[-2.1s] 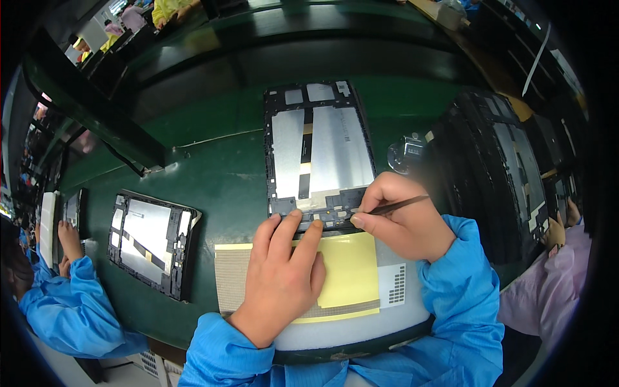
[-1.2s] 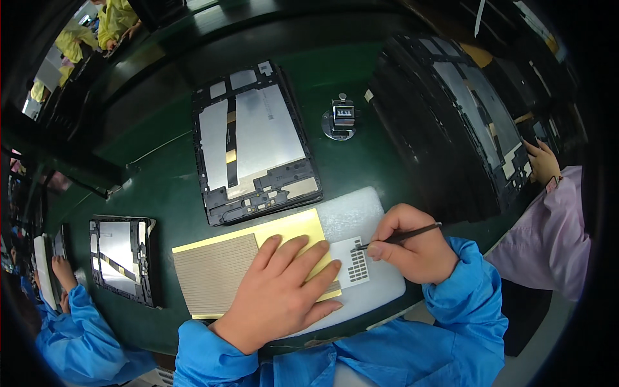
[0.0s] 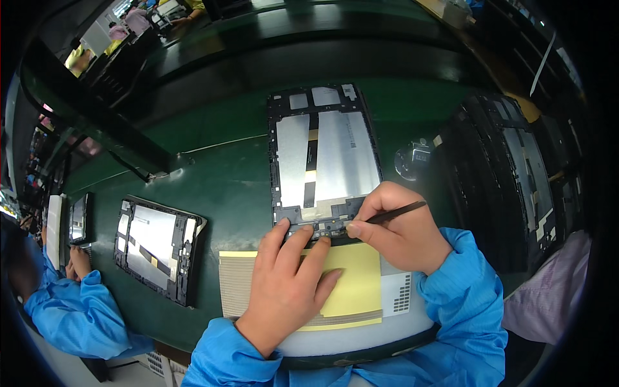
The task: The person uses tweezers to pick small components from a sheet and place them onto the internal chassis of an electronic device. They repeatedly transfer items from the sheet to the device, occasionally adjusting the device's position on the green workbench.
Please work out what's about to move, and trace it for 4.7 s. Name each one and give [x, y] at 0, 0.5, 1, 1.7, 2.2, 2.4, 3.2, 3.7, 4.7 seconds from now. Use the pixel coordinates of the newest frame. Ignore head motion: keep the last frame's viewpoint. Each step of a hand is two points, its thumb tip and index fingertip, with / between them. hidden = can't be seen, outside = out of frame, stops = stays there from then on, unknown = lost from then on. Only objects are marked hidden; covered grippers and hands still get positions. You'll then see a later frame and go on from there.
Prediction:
black tweezers: [385, 216] [420, 188] [393, 198] [360, 207] [357, 207] [357, 209] [448, 224] [441, 261] [442, 240]
black and silver tablet chassis: [323, 160] [323, 160] [323, 156] [178, 253] [140, 245] [142, 244] [104, 246] hidden hidden
left hand: [332, 272]/[325, 242] [327, 260]/[305, 222] [291, 226]/[275, 203] [210, 335]/[199, 305] [158, 275]/[155, 276] [164, 278]/[154, 277] [356, 278]/[351, 244] [376, 318]/[383, 280] [369, 307]/[371, 278]
right hand: [351, 228]/[363, 223] [392, 183]/[399, 176] [366, 202]/[380, 184] [350, 220]/[352, 208] [346, 220]/[348, 209] [347, 220]/[348, 211] [432, 212]/[415, 219] [416, 271]/[425, 263] [415, 248]/[425, 242]

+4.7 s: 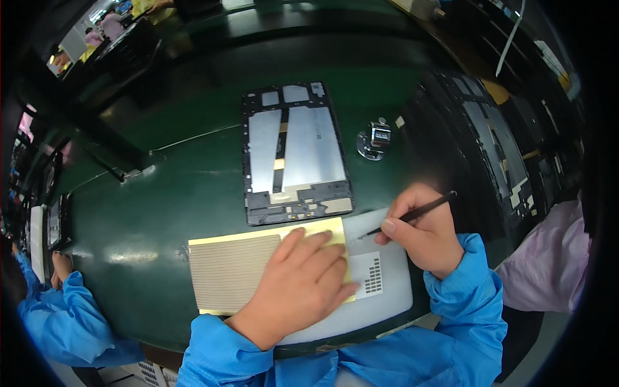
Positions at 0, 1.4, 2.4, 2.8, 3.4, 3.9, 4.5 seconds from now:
black tweezers: [410, 215] [332, 267] [330, 194] [330, 200] [391, 271] [400, 253] [353, 191]
left hand: [344, 291]/[342, 260] [265, 239]/[268, 210] [272, 243]/[270, 219] [271, 243]/[270, 215] [330, 284]/[328, 252] [331, 286]/[327, 253] [300, 256]/[283, 222]
right hand: [382, 225]/[393, 218] [305, 288]/[315, 278] [302, 211]/[313, 204] [301, 215]/[311, 206] [363, 291]/[376, 281] [374, 273]/[383, 263] [324, 209]/[334, 202]

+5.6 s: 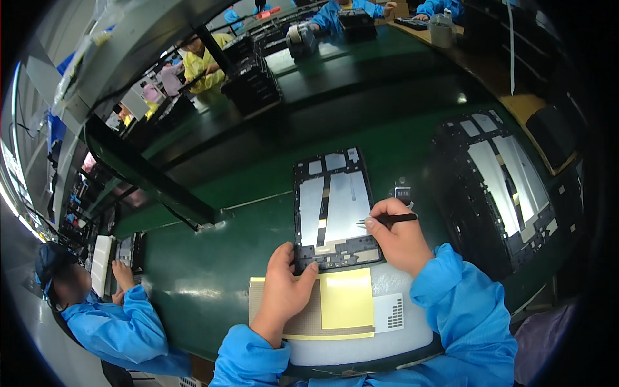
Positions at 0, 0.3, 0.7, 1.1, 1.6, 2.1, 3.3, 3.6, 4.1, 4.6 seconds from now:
black tweezers: [389, 220] [391, 214] [390, 246] [363, 264] [399, 222] [389, 214] [465, 300] [566, 236] [550, 228] [552, 231]
black and silver tablet chassis: [334, 208] [334, 203] [280, 245] [196, 289] [199, 283] stops
yellow sheet of adhesive strips: [312, 305] [312, 305] [312, 305] [312, 305] [324, 303] [345, 307] [335, 299] [334, 296] [336, 323] [336, 323]
small white sheet of components: [389, 313] [389, 313] [389, 313] [389, 313] [389, 313] [413, 313] [276, 294] [274, 313] stops
metal tally counter: [401, 193] [401, 193] [401, 193] [401, 193] [400, 191] [373, 209] stops
left hand: [314, 265]/[290, 244] [319, 221]/[317, 224] [260, 286]/[265, 275] [198, 309]/[210, 309] [356, 352]/[354, 314] [373, 357]/[379, 321] [357, 334]/[355, 304] [349, 285]/[323, 243] [437, 300]/[406, 253] [506, 250]/[477, 213]
right hand: [366, 222]/[370, 217] [370, 213]/[374, 211] [368, 246]/[374, 236] [349, 268]/[348, 259] [387, 224]/[387, 213] [380, 229]/[374, 213] [444, 313]/[440, 295] [554, 224]/[566, 213] [543, 215]/[542, 207] [546, 220]/[546, 209]

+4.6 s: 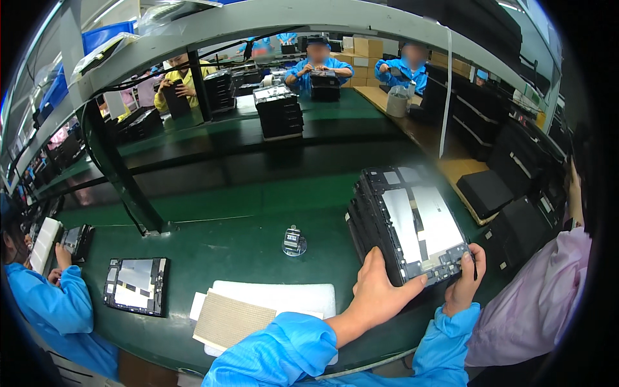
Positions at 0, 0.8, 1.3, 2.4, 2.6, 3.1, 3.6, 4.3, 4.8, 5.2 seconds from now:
black tweezers: [473, 264] hidden hidden [311, 239] [310, 238] [317, 236] [333, 310] [338, 302] [267, 246] [257, 248]
black and silver tablet chassis: [418, 223] [242, 209] [238, 227] [243, 225] stops
stack of tablet chassis: [410, 230] [244, 219] [241, 235] [245, 233] stops
yellow sheet of adhesive strips: [253, 331] [253, 331] [253, 331] [253, 331] [253, 331] [261, 333] [252, 312] stops
small white sheet of components: [197, 307] hidden hidden hidden hidden [199, 302] [307, 321] stops
left hand: [418, 277]/[390, 249] [210, 252]/[216, 231] [209, 253]/[212, 241] [210, 256]/[212, 240] [209, 255]/[204, 240] [274, 377]/[283, 339] [275, 340]/[266, 309] [292, 354]/[296, 329] [237, 296]/[222, 270] [241, 298]/[220, 266]
right hand: [465, 255]/[466, 247] [263, 248]/[286, 232] [275, 261]/[286, 248] [300, 250]/[302, 230] [298, 249]/[301, 230] [307, 237]/[310, 219] [313, 318]/[319, 315] [320, 310]/[328, 306] [245, 256]/[253, 252] [234, 258]/[243, 255]

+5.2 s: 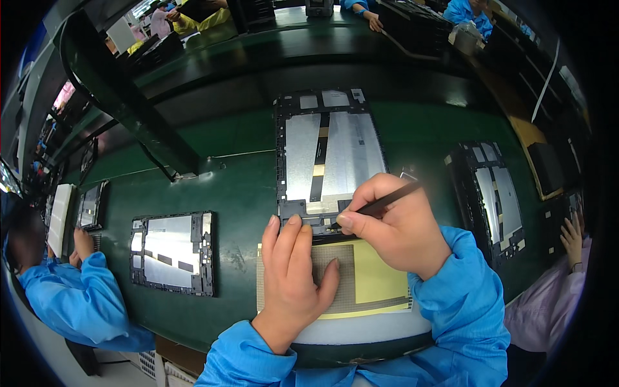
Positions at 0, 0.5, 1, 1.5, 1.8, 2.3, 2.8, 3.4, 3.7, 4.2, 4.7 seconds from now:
black tweezers: [377, 204] [379, 211] [441, 267] [438, 280] [436, 280] [411, 206] [400, 205] [448, 263] [448, 269] [448, 274] [454, 259]
left hand: [327, 264]/[309, 227] [329, 264]/[311, 226] [362, 312]/[375, 292] [374, 319]/[382, 293] [374, 321]/[384, 297] [359, 295]/[360, 282] [363, 300]/[363, 292] [351, 305]/[353, 285] [373, 316]/[372, 289] [393, 324]/[403, 290] [393, 322]/[401, 290]
right hand: [341, 220]/[352, 213] [342, 225]/[355, 216] [419, 276]/[425, 270] [415, 294]/[422, 286] [413, 291]/[419, 286] [379, 217]/[388, 211] [366, 219]/[378, 212] [426, 270]/[432, 263] [426, 278]/[431, 272] [424, 283]/[430, 278] [435, 264]/[441, 259]

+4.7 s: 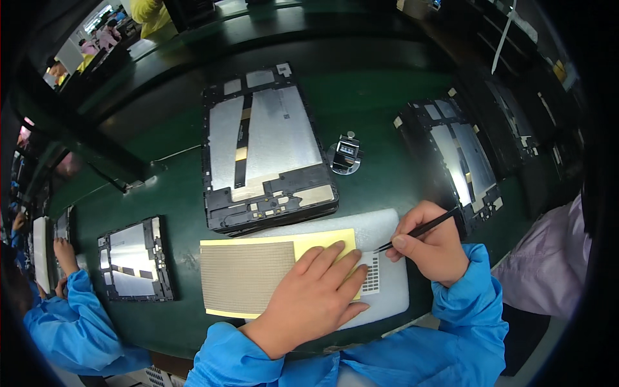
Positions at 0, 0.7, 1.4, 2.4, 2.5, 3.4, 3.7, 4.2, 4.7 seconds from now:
black tweezers: [418, 230] [413, 238] [321, 175] [392, 154] [390, 160] outside outside [387, 328] [409, 250]
black and silver tablet chassis: [263, 143] [263, 143] [263, 143] [263, 143] [266, 139] [126, 267] [113, 273] [113, 265] [113, 265]
right hand: [396, 238]/[403, 232] [392, 245]/[399, 240] [283, 197]/[294, 189] [364, 144]/[362, 135] [369, 145]/[361, 137] outside outside [444, 384]/[425, 377] [381, 264]/[389, 253]

